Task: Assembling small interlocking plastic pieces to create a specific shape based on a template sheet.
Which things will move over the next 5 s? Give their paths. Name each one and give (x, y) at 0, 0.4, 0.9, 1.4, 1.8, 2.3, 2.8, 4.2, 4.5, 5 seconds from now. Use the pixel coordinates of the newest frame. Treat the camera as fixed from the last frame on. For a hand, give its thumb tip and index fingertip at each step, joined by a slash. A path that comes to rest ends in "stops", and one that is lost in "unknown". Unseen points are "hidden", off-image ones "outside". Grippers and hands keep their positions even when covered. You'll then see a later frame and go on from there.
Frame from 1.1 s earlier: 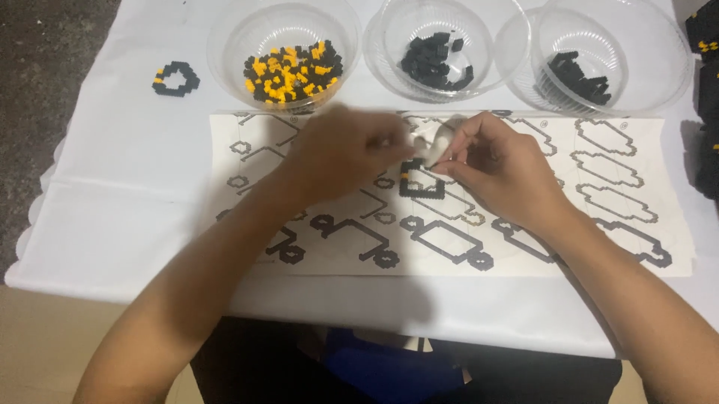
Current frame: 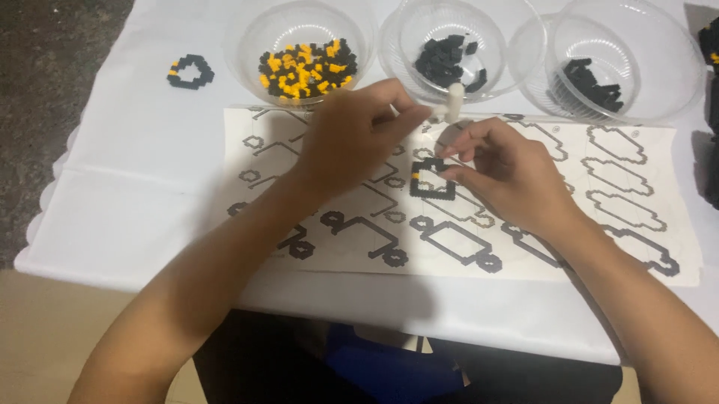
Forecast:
black brick frame with a yellow piece: (433, 178) (437, 174) (458, 162) (460, 147) (459, 147) (455, 148) (454, 147) (457, 145) stops
white plastic brick tool: (452, 108) (443, 131) (446, 149) (456, 155) stops
left hand: (426, 111)/(401, 131) (427, 134)/(414, 144) (423, 144)/(417, 148) (419, 139)/(409, 159) (425, 104)/(437, 143) (441, 144)/(429, 154) (437, 141)/(422, 154) (442, 144)/(429, 152) stops
right hand: (444, 175)/(453, 153) (454, 169)/(467, 143) (477, 153)/(498, 129) (484, 144)/(505, 120) (483, 142)/(504, 120) (479, 147)/(500, 121) (479, 145)/(491, 115) (485, 140)/(507, 112) stops

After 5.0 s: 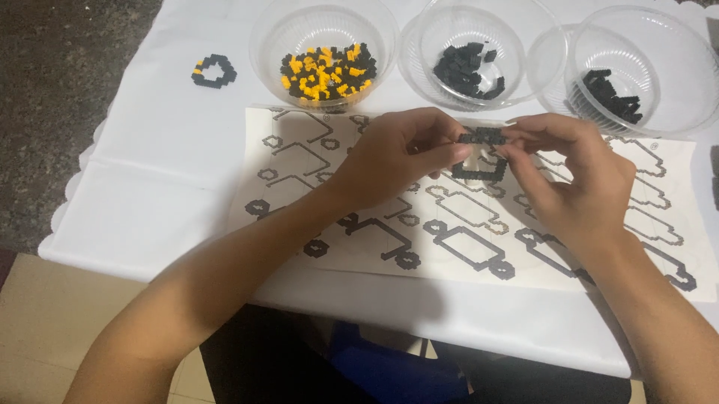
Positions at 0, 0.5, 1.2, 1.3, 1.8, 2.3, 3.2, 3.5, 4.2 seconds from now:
black brick frame with a yellow piece: (480, 153) (481, 149) (480, 149) (482, 149) (481, 149) (480, 148) (480, 141) (479, 148) (479, 138)
left hand: (465, 152)/(449, 160) (464, 149)/(448, 157) (467, 147)/(464, 146) (467, 146)/(464, 146) (466, 147)/(464, 145) (466, 147)/(461, 144) (462, 138)/(462, 130) (462, 146)/(462, 138) (461, 136)/(464, 130)
right hand: (503, 146)/(527, 125) (508, 145)/(527, 124) (511, 146)/(532, 122) (511, 146)/(532, 121) (510, 144)/(532, 122) (508, 146)/(531, 121) (500, 151)/(500, 126) (491, 156)/(486, 150) (487, 164)/(485, 144)

